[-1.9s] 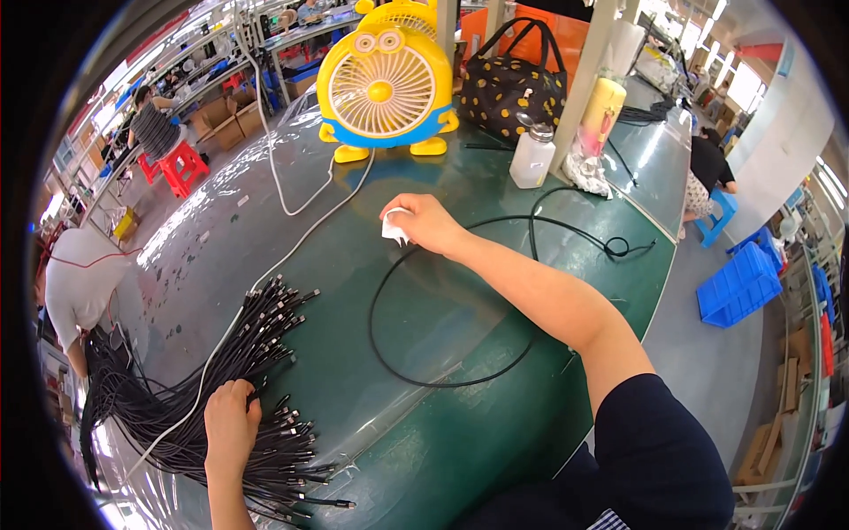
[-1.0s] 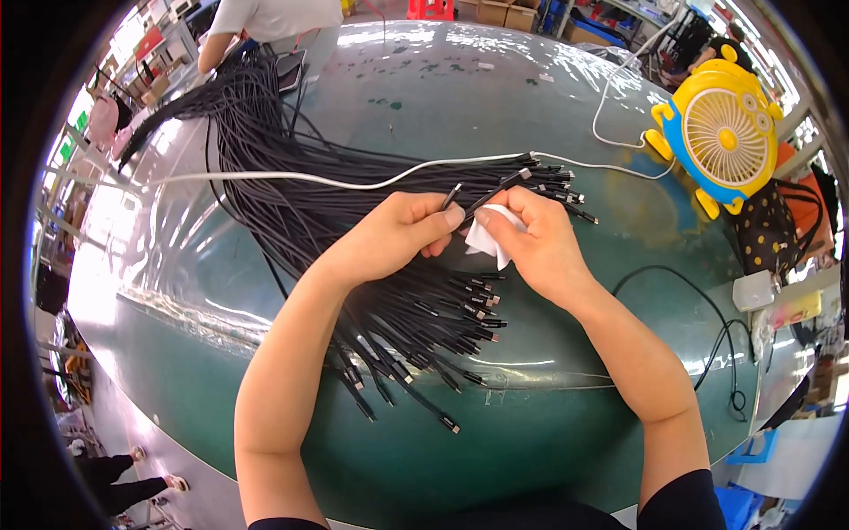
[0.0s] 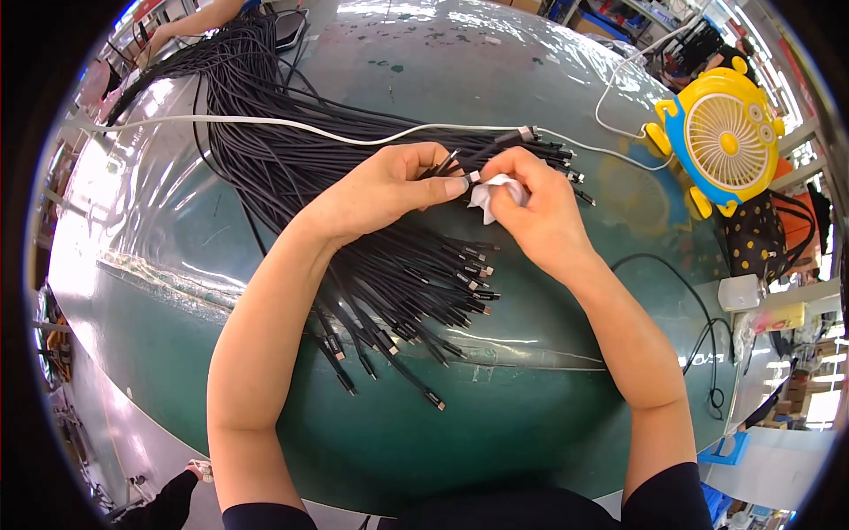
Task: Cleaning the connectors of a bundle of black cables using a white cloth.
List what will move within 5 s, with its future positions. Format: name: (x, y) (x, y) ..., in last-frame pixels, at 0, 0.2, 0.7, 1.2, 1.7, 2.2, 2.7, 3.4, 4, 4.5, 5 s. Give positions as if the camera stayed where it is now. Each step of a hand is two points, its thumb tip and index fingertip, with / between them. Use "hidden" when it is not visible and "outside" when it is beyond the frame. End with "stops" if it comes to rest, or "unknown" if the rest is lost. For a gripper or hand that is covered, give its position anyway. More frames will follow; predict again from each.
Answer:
white cloth: (492, 196) (478, 201) (489, 205) (488, 215) (519, 191) (491, 208) (499, 202) (494, 221) (480, 193) (465, 197) (479, 199)
bundle of black cables: (312, 175) (310, 176) (307, 170) (307, 173) (304, 175) (278, 177) (288, 165) (312, 172) (308, 170) (291, 162) (289, 165)
left hand: (462, 186)/(456, 190) (461, 190)/(453, 186) (462, 187)/(450, 203) (462, 182)/(458, 201) (465, 192)/(466, 204) (465, 186)/(444, 221) (470, 194)/(454, 211) (469, 213)/(456, 213) (449, 186)/(456, 195) (442, 171)/(450, 177) (445, 184)/(432, 189)
right hand: (496, 191)/(489, 181) (488, 187)/(479, 174) (492, 195)/(488, 194) (493, 202)/(486, 204) (529, 168)/(517, 171) (493, 190)/(486, 196) (505, 196)/(496, 182) (496, 205)/(491, 207) (486, 179)/(478, 161) (466, 178)/(464, 183) (481, 192)/(479, 185)

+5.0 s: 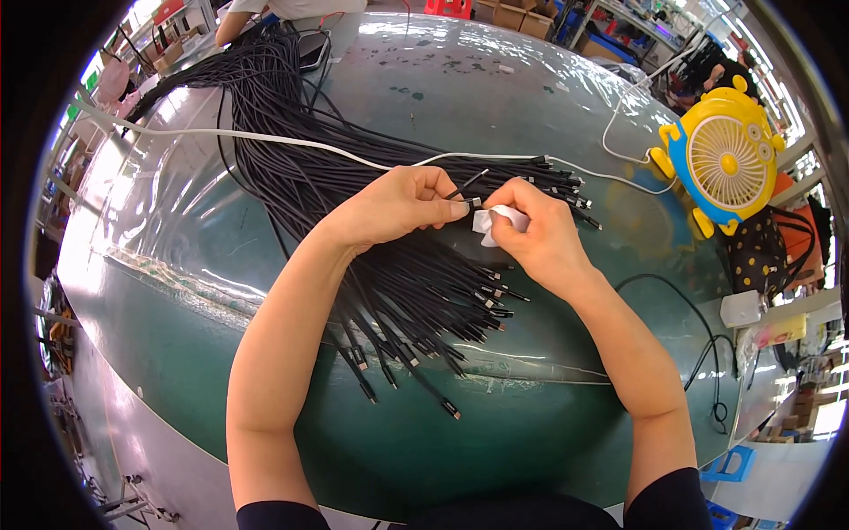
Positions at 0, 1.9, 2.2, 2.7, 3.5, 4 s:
bundle of black cables: (321, 185) (349, 190) (351, 187) (352, 188) (348, 191) (347, 194)
left hand: (465, 209)/(452, 214) (477, 217)/(467, 223) (480, 215)/(464, 224) (475, 221)/(461, 229) stops
right hand: (497, 217)/(495, 211) (508, 207)/(500, 200) (507, 216)/(497, 205) (489, 207)/(491, 206) (509, 205)/(502, 207) (511, 216)/(505, 217)

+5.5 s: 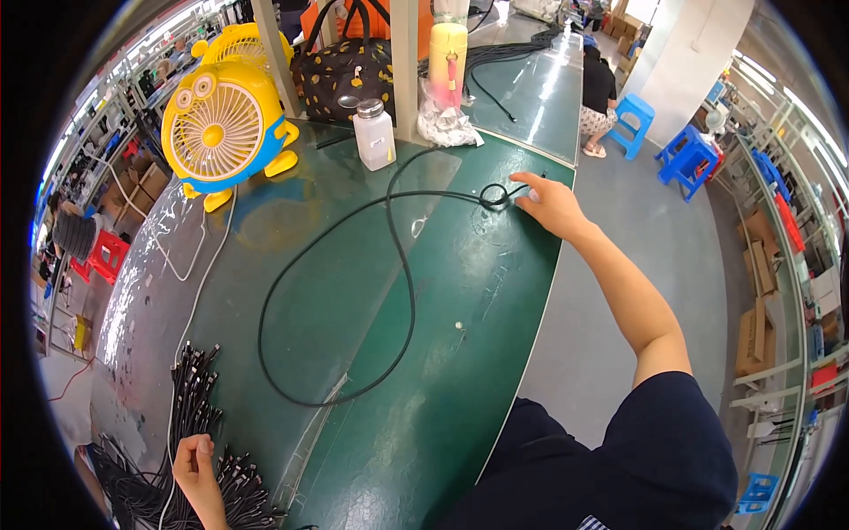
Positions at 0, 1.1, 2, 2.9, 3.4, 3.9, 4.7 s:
white cloth: (532, 195) (439, 310) (443, 308) (445, 299) (492, 274) (540, 234) (530, 213)
knotted black cable: (285, 395) (233, 311) (223, 329) (237, 404) (331, 407) (329, 409) (307, 292)
left hand: (198, 439)/(205, 443) (324, 325)/(348, 335) (291, 329)/(313, 328) (289, 350)/(301, 337) (285, 403)/(282, 399) (319, 420)/(311, 418) (187, 313)/(183, 303)
right hand: (520, 201)/(517, 181) (388, 288)/(389, 308) (391, 281)/(396, 309) (397, 267)/(396, 294) (457, 245)/(461, 267) (512, 218)/(520, 233) (507, 198)/(515, 210)

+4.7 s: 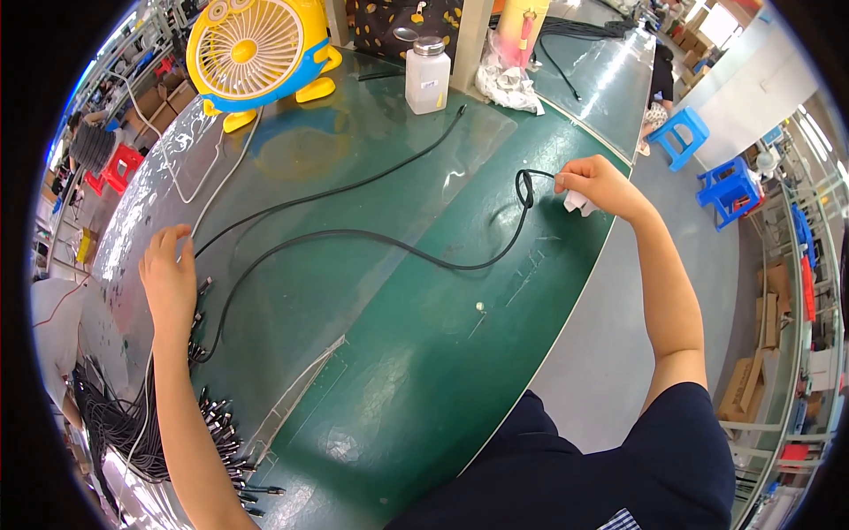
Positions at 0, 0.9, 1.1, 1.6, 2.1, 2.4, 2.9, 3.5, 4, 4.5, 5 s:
white cloth: (578, 201) (475, 262) (477, 262) (561, 161) (599, 154) hidden hidden hidden (500, 199) (450, 268) (442, 265)
knotted black cable: (318, 235) (244, 222) (242, 224) (310, 326) (281, 325) (299, 371) (258, 377) (265, 385) (313, 426) (351, 463) (347, 461)
left hand: (183, 241)/(180, 230) (273, 254)/(294, 217) (271, 256)/(289, 219) (383, 349)/(393, 334) (272, 344)/(269, 337) (282, 381)/(278, 374) (210, 275)/(201, 258) (237, 262)/(228, 233) (341, 246)/(352, 231) (329, 224)/(340, 179) (256, 237)/(286, 198)
right hand: (559, 179)/(563, 194) (416, 223)/(398, 242) (420, 223)/(404, 245) (559, 114)/(545, 116) (602, 123)/(596, 125) (586, 121)/(588, 118) (456, 146)/(450, 141) (497, 130)/(510, 122) (490, 149)/(476, 153) (422, 207)/(408, 224) (415, 225)/(407, 225)

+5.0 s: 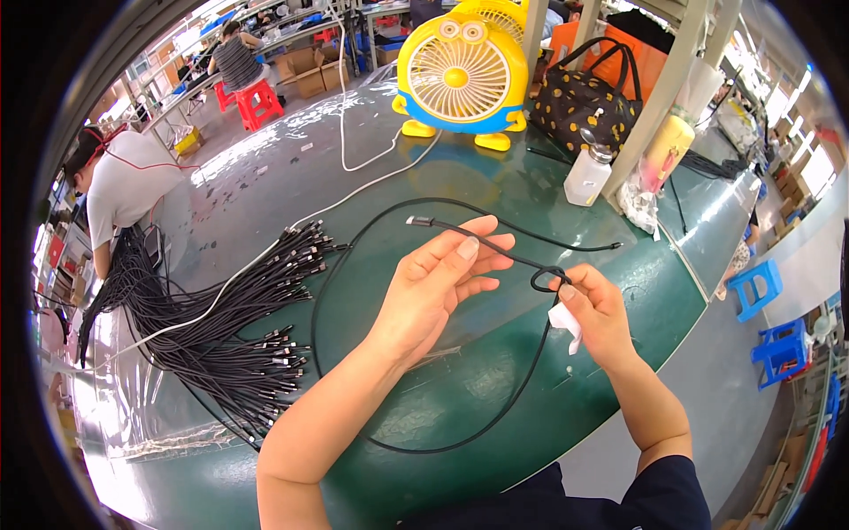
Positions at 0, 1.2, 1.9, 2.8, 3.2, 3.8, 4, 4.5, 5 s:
white cloth: (566, 323) hidden hidden (611, 160) (611, 157) (611, 150) (608, 141) (611, 133) (594, 144)
knotted black cable: (398, 449) (389, 421) (464, 295) (385, 246) stops
left hand: (470, 238)/(493, 224) (448, 293)/(453, 265) (481, 320)/(474, 307) (248, 331)/(245, 316) (248, 330)/(246, 308) (249, 327)/(245, 315) stops
right hand: (562, 287)/(553, 285) (565, 295)/(564, 285) (674, 236)/(678, 234) (588, 157)/(607, 152) (586, 156)/(606, 154) (614, 149)/(615, 141) (608, 155)/(608, 149) (624, 135)/(620, 133) (597, 157)/(606, 152)

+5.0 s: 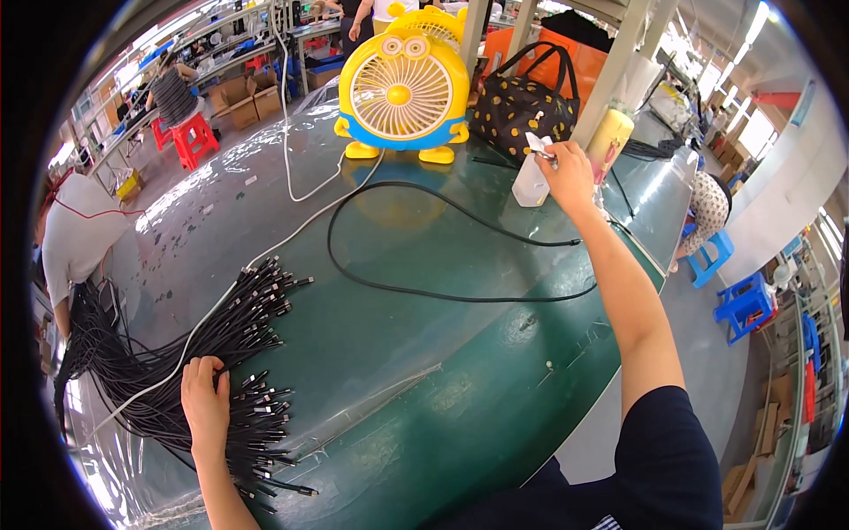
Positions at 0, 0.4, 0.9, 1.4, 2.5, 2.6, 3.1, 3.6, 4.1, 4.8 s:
white cloth: (539, 146) (534, 149) (553, 252) (581, 227) (233, 359) (219, 353) (214, 351) (217, 356) (228, 351) (228, 365)
knotted black cable: (342, 272) (342, 272) (371, 274) (520, 322) (484, 314) stops
bundle of black cables: (170, 378) (170, 378) (170, 378) (168, 400) (154, 402) stops
left hand: (222, 376)/(216, 369) (222, 374)/(216, 368) (222, 372)/(216, 366) (227, 371)/(219, 365) (209, 356)/(218, 351) (209, 356)/(219, 358) (207, 347)/(213, 367) (210, 352)/(217, 371) (207, 348)/(210, 363) (205, 349)/(213, 361)
right hand: (542, 158)/(551, 151) (533, 168)/(541, 165) (568, 254)/(567, 247) (593, 236)/(592, 234) (233, 346)/(236, 348) (212, 343)/(216, 337) (211, 341)/(214, 338) (207, 337)/(221, 343) (222, 338)/(226, 332) (217, 346)/(225, 344)

